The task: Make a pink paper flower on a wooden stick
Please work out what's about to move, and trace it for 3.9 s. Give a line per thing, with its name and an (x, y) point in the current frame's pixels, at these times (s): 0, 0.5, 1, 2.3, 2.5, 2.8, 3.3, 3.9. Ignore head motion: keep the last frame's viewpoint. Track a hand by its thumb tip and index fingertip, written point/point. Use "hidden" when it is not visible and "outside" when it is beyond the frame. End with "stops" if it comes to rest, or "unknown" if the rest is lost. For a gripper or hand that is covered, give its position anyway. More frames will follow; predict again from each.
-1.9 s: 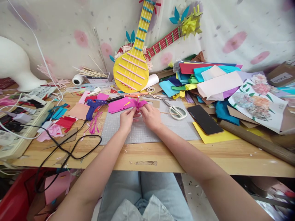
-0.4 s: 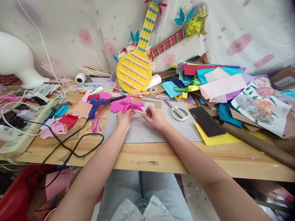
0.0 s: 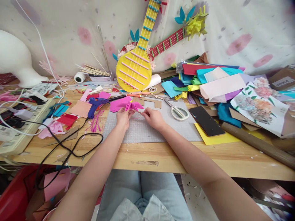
pink paper flower: (131, 106) (130, 103) (131, 103) (138, 110) stops
wooden stick: (142, 114) (140, 112) (140, 112) (153, 118) (154, 119) hidden hidden hidden
left hand: (131, 106)/(129, 107) (131, 105)/(130, 106) (131, 104)/(130, 106) (138, 106)/(136, 112) (140, 109)/(137, 112) (138, 112)/(138, 112) (136, 113)/(135, 112) (138, 112)/(138, 110)

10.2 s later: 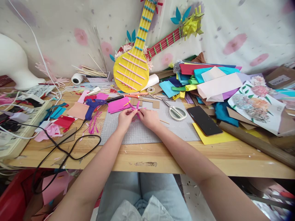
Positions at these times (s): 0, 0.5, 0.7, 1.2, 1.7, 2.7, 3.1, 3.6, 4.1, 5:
wooden stick: (153, 118) hidden hidden hidden hidden hidden (141, 113) (151, 107) (144, 114) (136, 112)
left hand: (136, 109)/(135, 111) (135, 111)/(135, 111) (135, 111)/(135, 112) (136, 112)/(136, 111) (136, 112)/(137, 111) (137, 112)/(137, 112) (132, 110)/(131, 111) (131, 108)/(127, 108) (131, 111)/(126, 104) (128, 108)/(126, 109)
right hand: (137, 112)/(140, 114) (138, 109)/(140, 114) (138, 110)/(139, 114) (138, 111)/(140, 114) (137, 111)/(141, 115) (139, 110)/(142, 114) (140, 115)/(142, 116) (145, 110)/(148, 112) (141, 114)/(143, 115) (140, 114)/(141, 115)

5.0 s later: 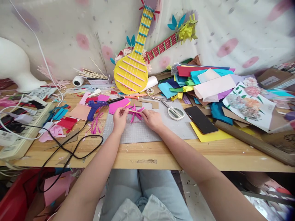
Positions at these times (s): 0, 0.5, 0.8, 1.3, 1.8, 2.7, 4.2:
wooden stick: (137, 112) (129, 111) (128, 111) (122, 110) (114, 116) (116, 115) (119, 107)
left hand: (129, 109)/(127, 110) (127, 106)/(128, 109) (128, 106)/(127, 109) (118, 104)/(120, 108) (112, 103)/(116, 108) (115, 104)/(119, 108) (126, 98)/(123, 101)
right hand: (140, 114)/(142, 115) (137, 115)/(139, 117) (136, 115)/(138, 119) (136, 115)/(138, 118) (146, 97)/(145, 98) (141, 93)/(141, 92) (161, 95)/(161, 96)

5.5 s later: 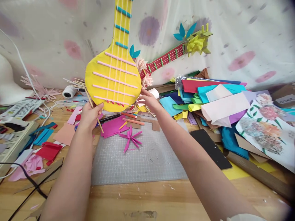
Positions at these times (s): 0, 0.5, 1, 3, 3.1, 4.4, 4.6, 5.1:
wooden stick: (94, 110) (88, 112) (82, 114) (109, 115) (109, 118) (114, 168) (114, 168) (119, 162)
yellow paper lute: (114, 75) (106, 74) (84, 68) (142, 93) stops
yellow and black utility knife: hidden hidden hidden (176, 98) (174, 99) (132, 155) (132, 154) (136, 150)
left hand: (107, 105)/(100, 103) (98, 103)/(91, 102) (87, 102)/(80, 103) (114, 104)/(115, 105) (114, 106)/(115, 108) (120, 166)/(116, 165) (120, 167)/(117, 165) (124, 164)/(120, 162)
right hand: (140, 98)/(137, 86) (150, 113)/(150, 106) (169, 112)/(172, 104) (172, 99)/(175, 96) (170, 101)/(174, 97) (132, 161)/(133, 153) (134, 160)/(133, 152) (137, 156)/(137, 148)

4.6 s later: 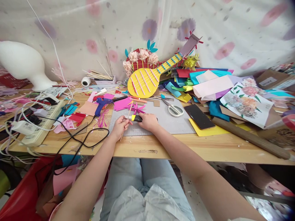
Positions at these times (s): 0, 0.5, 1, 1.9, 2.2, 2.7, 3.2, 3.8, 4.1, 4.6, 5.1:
wooden stick: (126, 122) (130, 119) (136, 117) (138, 121) (137, 123) (137, 122) (137, 123) (137, 120) (138, 118) stops
yellow and black utility knife: (138, 118) (141, 116) (170, 105) (153, 115) (171, 107) (150, 118) (155, 114) (155, 113) (151, 115) (152, 115) (160, 111)
left hand: (131, 120)/(128, 120) (133, 119)/(130, 120) (139, 120)/(138, 120) (142, 118)/(142, 119) (141, 120)/(141, 121) (141, 119)/(139, 120) (141, 119)/(141, 120) (142, 116)/(140, 117) stops
right hand: (139, 122)/(139, 118) (142, 119)/(142, 116) (168, 108)/(169, 107) (153, 118)/(154, 116) (170, 110)/(171, 109) (150, 121)/(151, 119) (153, 117)/(154, 115) (155, 115)/(156, 114) (152, 118)/(152, 116) (153, 118)/(154, 116) (159, 113)/(160, 111)

